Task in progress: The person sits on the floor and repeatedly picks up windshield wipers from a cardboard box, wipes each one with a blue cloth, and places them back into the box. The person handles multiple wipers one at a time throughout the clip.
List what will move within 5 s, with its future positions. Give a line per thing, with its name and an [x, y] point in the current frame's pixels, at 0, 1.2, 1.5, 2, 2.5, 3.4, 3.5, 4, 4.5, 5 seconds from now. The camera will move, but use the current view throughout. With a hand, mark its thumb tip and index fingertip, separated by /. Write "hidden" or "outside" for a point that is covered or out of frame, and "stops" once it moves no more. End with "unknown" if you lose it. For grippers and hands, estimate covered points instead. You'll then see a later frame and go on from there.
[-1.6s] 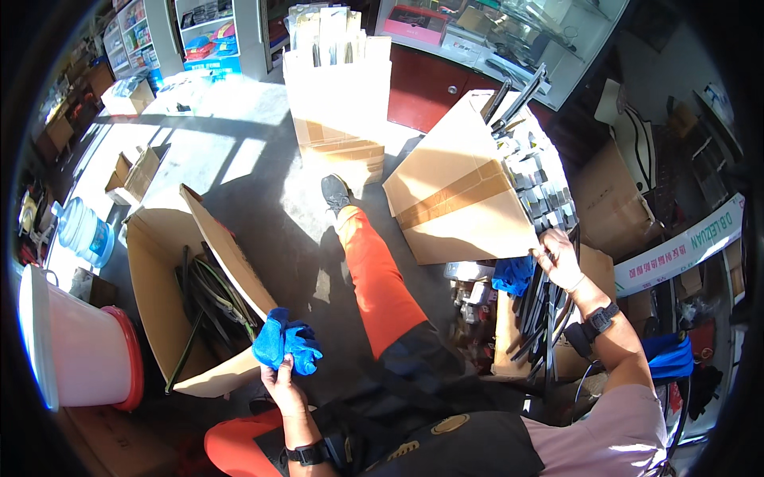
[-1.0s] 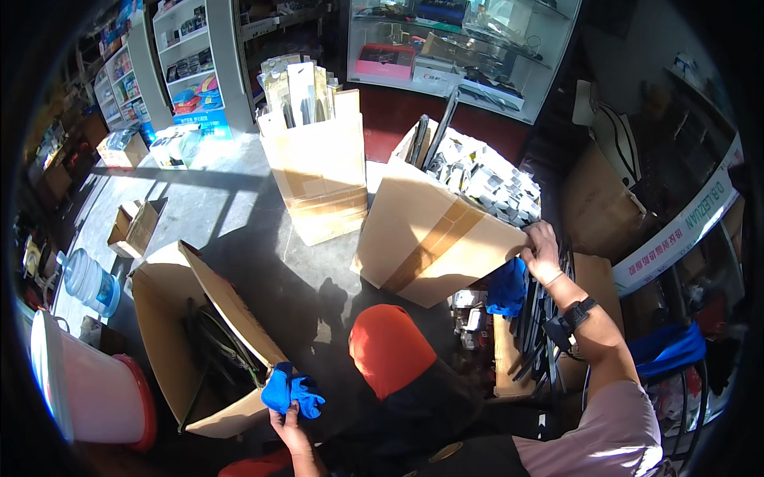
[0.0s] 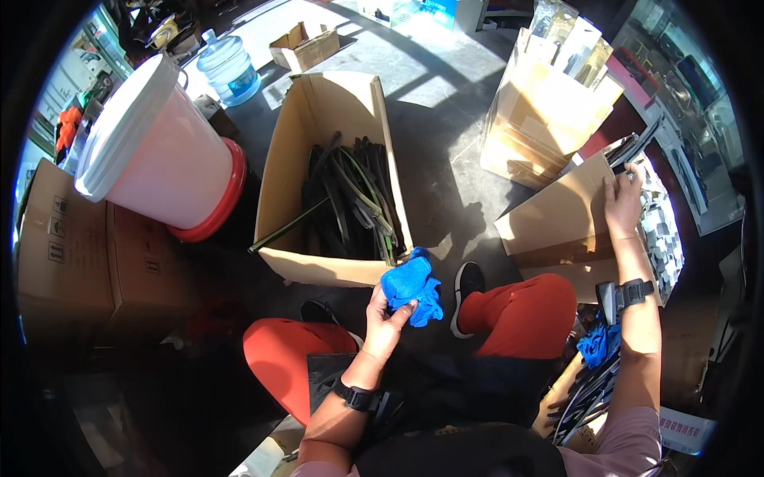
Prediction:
blue cloth: [412, 287] [444, 225] [449, 230] [452, 233] [448, 234] [415, 288] [415, 289] [422, 289] [473, 349] [514, 226]
open cardboard box of loose wipers: [334, 185] [334, 185] [334, 185] [334, 185] [334, 185] [334, 185] [334, 185] [328, 188] [377, 224] [381, 221]
taped cardboard box of packaged wipers: [585, 233] [575, 219] stops
long black wiper with green strip: [292, 222] [291, 228] [278, 224] [244, 229] [234, 211] [322, 217] [323, 212] [373, 237] stops
left hand: [411, 302]/[401, 277] [280, 242]/[279, 242] [260, 238]/[260, 239] [169, 256]/[168, 270] [159, 296]/[169, 301] [331, 225]/[335, 235] [342, 227]/[337, 240] [348, 241]/[336, 260] [398, 315]/[385, 321] [417, 258]/[389, 262]
right hand: [610, 178]/[617, 182] [458, 201]/[441, 203] [456, 208]/[447, 200] [463, 209]/[451, 197] [458, 212]/[439, 198] [409, 287]/[406, 244] [412, 287]/[406, 243] [410, 276]/[411, 258] [470, 347]/[463, 323] [536, 201]/[515, 199]

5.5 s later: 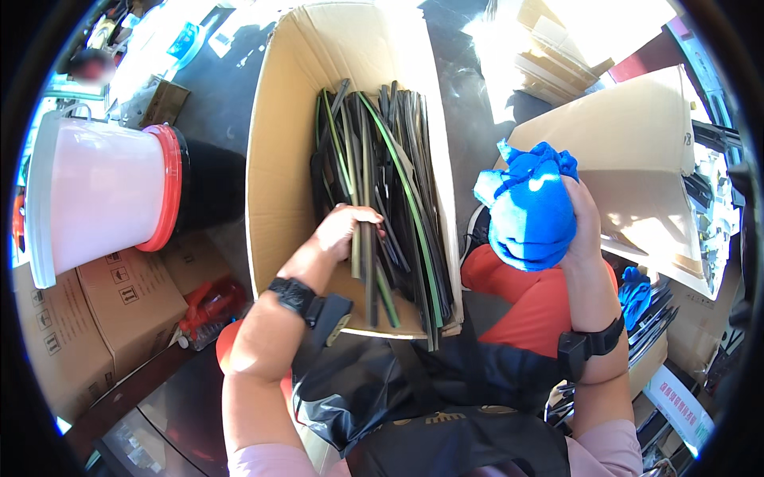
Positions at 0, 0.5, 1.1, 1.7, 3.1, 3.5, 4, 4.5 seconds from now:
blue cloth: [529, 207] [519, 209] [502, 225] [483, 248] [445, 287] [449, 280] [449, 279] [465, 277]
bunch of long black wipers: [361, 203] [305, 243] [325, 248] [339, 228] [394, 189] stops
left hand: [376, 218]/[374, 217] [294, 272]/[332, 252] [295, 321]/[351, 263] [332, 267]/[369, 234] [339, 214]/[330, 218] [354, 220]/[347, 220] [354, 214]/[355, 214] [333, 190]/[330, 189]
right hand: [562, 173]/[541, 166] [552, 177]/[532, 164] [516, 198]/[500, 174] [486, 233]/[476, 203] [456, 292]/[434, 255] [462, 290]/[441, 251] [462, 289]/[439, 250] [466, 273]/[442, 229]

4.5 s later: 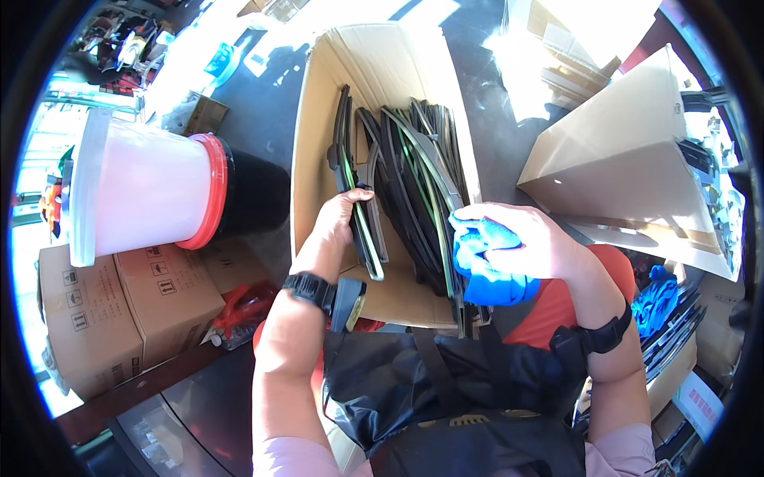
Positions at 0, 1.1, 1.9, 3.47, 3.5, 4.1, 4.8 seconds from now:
blue cloth: [489, 260] [484, 312] [491, 316] [490, 313] [490, 315] [504, 339] [613, 426]
pair of curved black wipers with green strip: [350, 179] [426, 167] [449, 188] [436, 190] [436, 188] [381, 193] [354, 189]
short gray-black wiper: [372, 179] [465, 211] [482, 218] [479, 223] [480, 225] [509, 252] [667, 370]
left hand: [370, 194]/[368, 193] [452, 285]/[447, 258] [435, 282]/[428, 260] [439, 307]/[424, 254] [438, 307]/[423, 253] [396, 286]/[385, 250] [359, 251]/[361, 225]
right hand: [490, 256]/[467, 216] [458, 287]/[442, 241] [470, 285]/[453, 237] [469, 283]/[448, 228] [470, 286]/[446, 230] [487, 314]/[456, 274] [640, 399]/[646, 362]

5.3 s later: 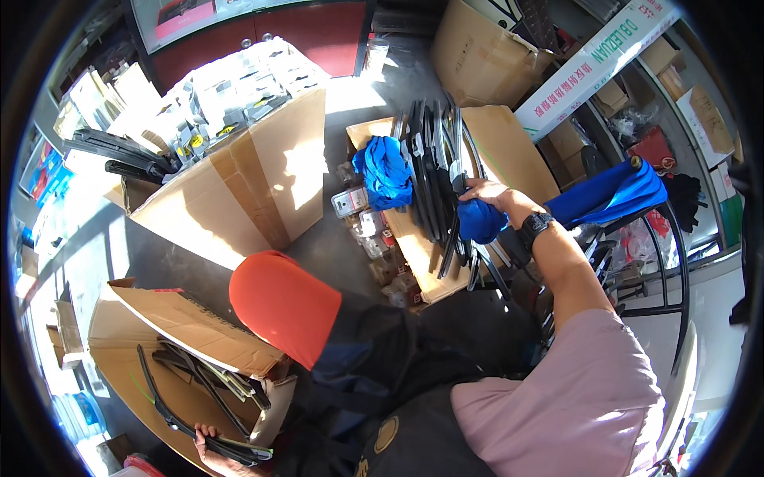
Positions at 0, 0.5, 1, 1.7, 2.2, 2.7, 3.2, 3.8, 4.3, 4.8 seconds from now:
blue cloth: [481, 219] [485, 216] [443, 206] [188, 347] [169, 348] [163, 338] [164, 345] [181, 348] [159, 319] [219, 410]
pair of curved black wipers with green strip: [171, 417] [171, 417] [176, 418] [184, 415] [186, 412] [186, 412] [186, 412] hidden hidden hidden
short black hybrid wiper: hidden hidden hidden hidden hidden hidden [232, 392] [153, 379] [181, 373] [151, 406]
left hand: [195, 429]/[196, 424] [195, 430]/[197, 425] [197, 425]/[199, 419] [205, 423]/[197, 423] [238, 423]/[241, 421] [252, 390]/[256, 393] [241, 388]/[244, 394] [169, 386]/[160, 378] [204, 389]/[196, 379] [183, 417]/[163, 408]
right hand: [459, 200]/[458, 187] [473, 197]/[468, 191] [426, 154]/[415, 163] [158, 325]/[157, 331] [148, 325]/[153, 331] [146, 309]/[156, 317] [145, 319]/[155, 326] [152, 323]/[152, 329] [139, 287]/[144, 279] [195, 403]/[177, 388]

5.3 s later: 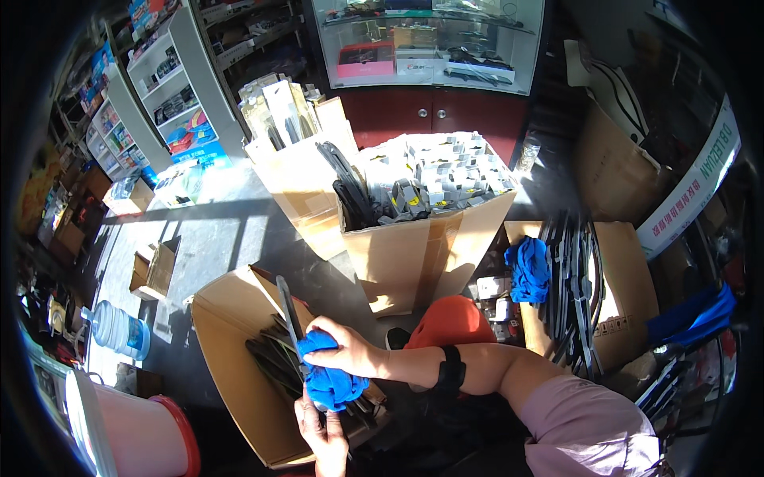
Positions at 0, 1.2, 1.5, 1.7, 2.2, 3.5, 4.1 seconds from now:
blue cloth: [328, 372] [498, 201] [458, 190] [424, 208] [425, 220] [477, 347] [334, 354]
short black hybrid wiper: [300, 352] [470, 170] [434, 146] [394, 159] [378, 190] [373, 301] [307, 414]
left hand: [333, 407]/[309, 386] [319, 400]/[328, 402] [310, 403]/[319, 404] [311, 402]/[318, 403] [314, 403]/[321, 403] [289, 435]/[272, 408] [329, 424]/[302, 395]
right hand: [308, 359]/[306, 336] [521, 153]/[510, 157] [445, 123]/[440, 132] [390, 161]/[402, 151] [383, 185]/[389, 183] [489, 172]/[443, 153] [305, 279]/[296, 304]

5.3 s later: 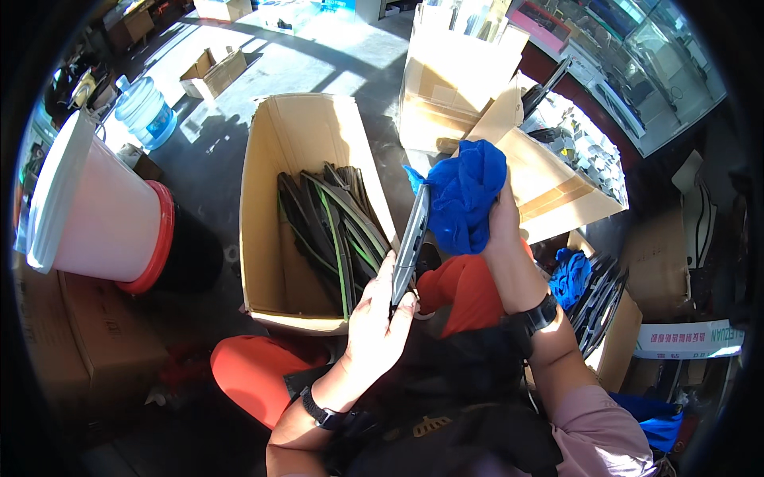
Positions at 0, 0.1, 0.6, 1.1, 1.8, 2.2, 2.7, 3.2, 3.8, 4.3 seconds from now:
blue cloth: [463, 197] [444, 235] [396, 257] [426, 230] [415, 212] [410, 214] [402, 243] [359, 257] [384, 340] [377, 253]
short black hybrid wiper: [408, 248] [414, 243] [388, 257] [404, 243] [415, 214] [398, 202] [346, 222] [325, 236] [286, 254] [355, 233]
left hand: [412, 300]/[391, 253] [406, 298]/[393, 258] [398, 299]/[380, 262] [407, 294]/[385, 250] [409, 293]/[398, 299] [399, 287]/[380, 293] [358, 254]/[364, 263] [330, 252]/[343, 232] [251, 235]/[282, 246] [375, 274]/[357, 240]
right hand: [498, 166]/[464, 157] [462, 226]/[446, 192] [388, 279]/[418, 222] [450, 215]/[441, 184] [419, 204]/[426, 176] [408, 209]/[408, 183] [410, 222]/[396, 210] [349, 269]/[345, 228] [384, 352]/[373, 310] [372, 275]/[381, 221]

